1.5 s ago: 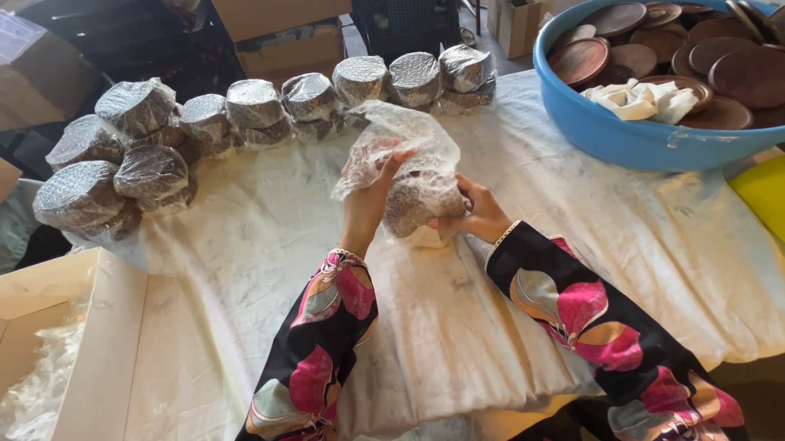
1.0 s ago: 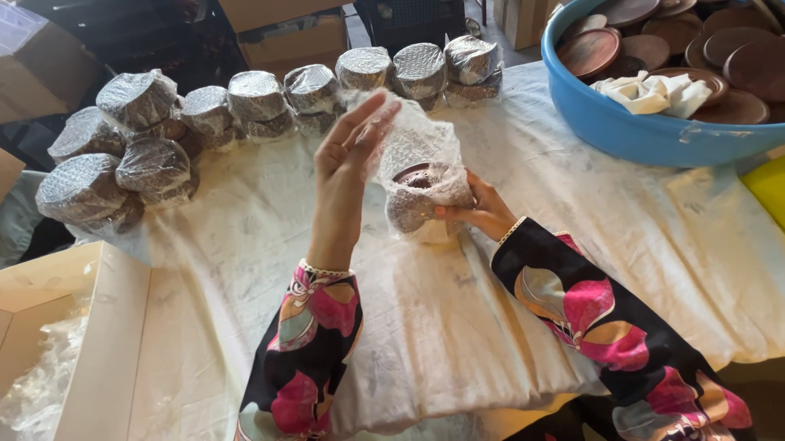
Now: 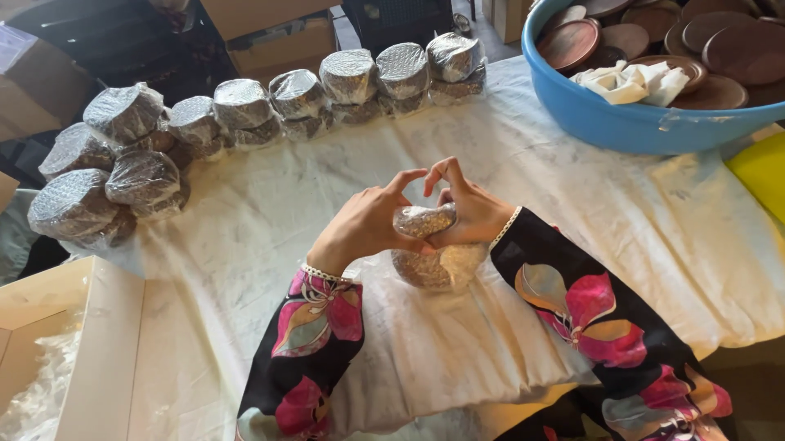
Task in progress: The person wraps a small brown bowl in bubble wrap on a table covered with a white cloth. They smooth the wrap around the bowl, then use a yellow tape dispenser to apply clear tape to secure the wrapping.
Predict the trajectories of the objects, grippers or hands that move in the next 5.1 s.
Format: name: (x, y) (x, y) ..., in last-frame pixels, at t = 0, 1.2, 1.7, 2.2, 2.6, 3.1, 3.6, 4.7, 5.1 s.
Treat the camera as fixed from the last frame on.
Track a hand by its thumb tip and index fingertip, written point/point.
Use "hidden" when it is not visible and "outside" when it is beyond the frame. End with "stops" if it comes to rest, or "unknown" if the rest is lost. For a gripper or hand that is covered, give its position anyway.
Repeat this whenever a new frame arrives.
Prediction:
small brown bowl in bubble wrap: (434, 243) (411, 191) (417, 181) (417, 181) (417, 181) (417, 181) (417, 181) (413, 176) (417, 173)
left hand: (430, 257)/(423, 170) (389, 180)/(407, 183) (379, 172)/(346, 185) (441, 184)/(403, 155) (506, 298)/(469, 234) (429, 209)/(406, 195) (403, 240)/(403, 242) (451, 260)/(448, 254) (412, 207)/(390, 207)
right hand: (427, 247)/(430, 183) (440, 184)/(442, 166) (461, 169)/(468, 133) outside (476, 202)/(470, 196) (453, 227)/(450, 212) (442, 247)/(431, 218) (459, 228)/(450, 223) (463, 236)/(460, 231)

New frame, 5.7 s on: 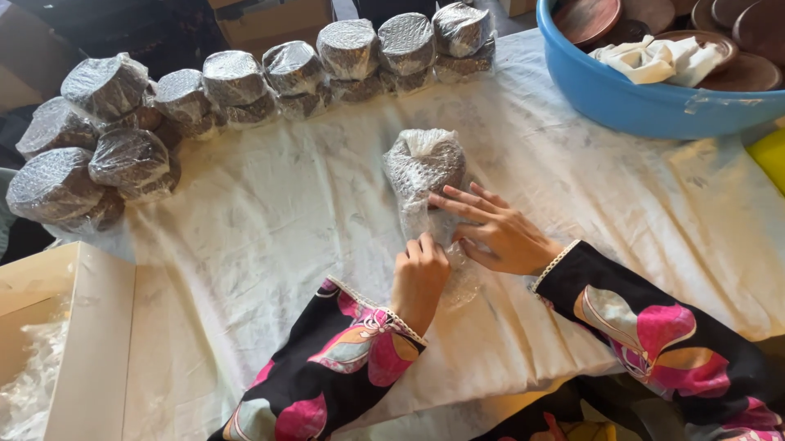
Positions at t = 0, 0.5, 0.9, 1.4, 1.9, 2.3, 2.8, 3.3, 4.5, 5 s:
small brown bowl in bubble wrap: (426, 172) (426, 170) (425, 173) (426, 174) (426, 173) (425, 176) (430, 187) stops
left hand: (428, 257)/(428, 257) (412, 210)/(414, 199) (411, 230)/(415, 223) (406, 236)/(417, 223) (413, 227)/(412, 224) (421, 232)/(419, 230) (443, 253)/(440, 253) (453, 244)/(455, 226) (441, 224)/(410, 178) (454, 218)/(421, 164)
right hand: (463, 248)/(458, 243) (465, 249)/(462, 240) (462, 243)/(461, 237) (463, 230)/(457, 226) (476, 208)/(468, 198) (466, 209)/(467, 201) (467, 218)/(458, 210) (467, 241)/(459, 224) (471, 215)/(468, 208) (469, 210)/(467, 202)

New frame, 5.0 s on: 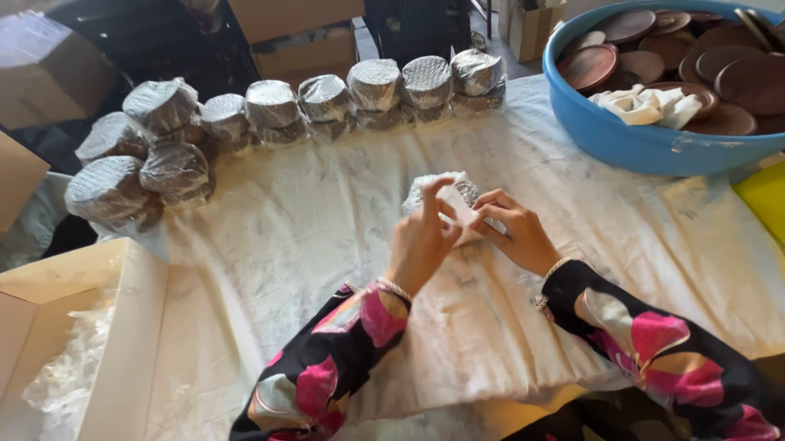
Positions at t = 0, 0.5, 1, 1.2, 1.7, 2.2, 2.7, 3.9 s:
left hand: (468, 228)/(440, 178) (437, 206)/(445, 152) (456, 171)/(458, 122) (451, 166)/(436, 150) (456, 178)/(444, 172) (444, 144)/(445, 117) (454, 201)/(455, 168) (460, 176)/(437, 126)
right hand: (481, 223)/(479, 215) (454, 220)/(451, 210) (455, 211)/(458, 212) (453, 210)/(460, 212) (454, 210)/(459, 206) (455, 209)/(458, 209) (458, 208)/(458, 208) (460, 199)/(462, 204)

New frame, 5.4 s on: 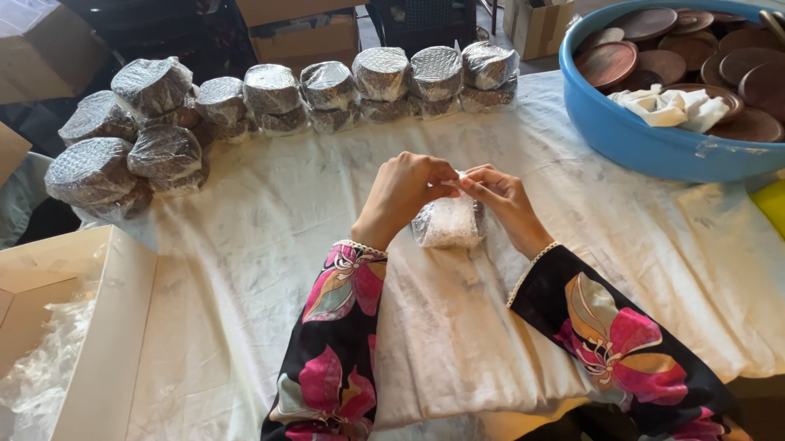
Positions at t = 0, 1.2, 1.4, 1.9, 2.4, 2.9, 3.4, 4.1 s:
left hand: (459, 190)/(456, 178) (453, 187)/(431, 157) (450, 188)/(426, 163) (451, 178)/(443, 176) (454, 223)/(450, 204) (451, 222)/(448, 212) (454, 221)/(444, 208) (442, 197)/(433, 187)
right hand: (468, 180)/(459, 184) (451, 213)/(462, 186) (449, 221)/(457, 188) (451, 218)/(453, 193) (456, 216)/(462, 203) (457, 213)/(458, 199) (457, 209)/(465, 198) (454, 210)/(456, 204)

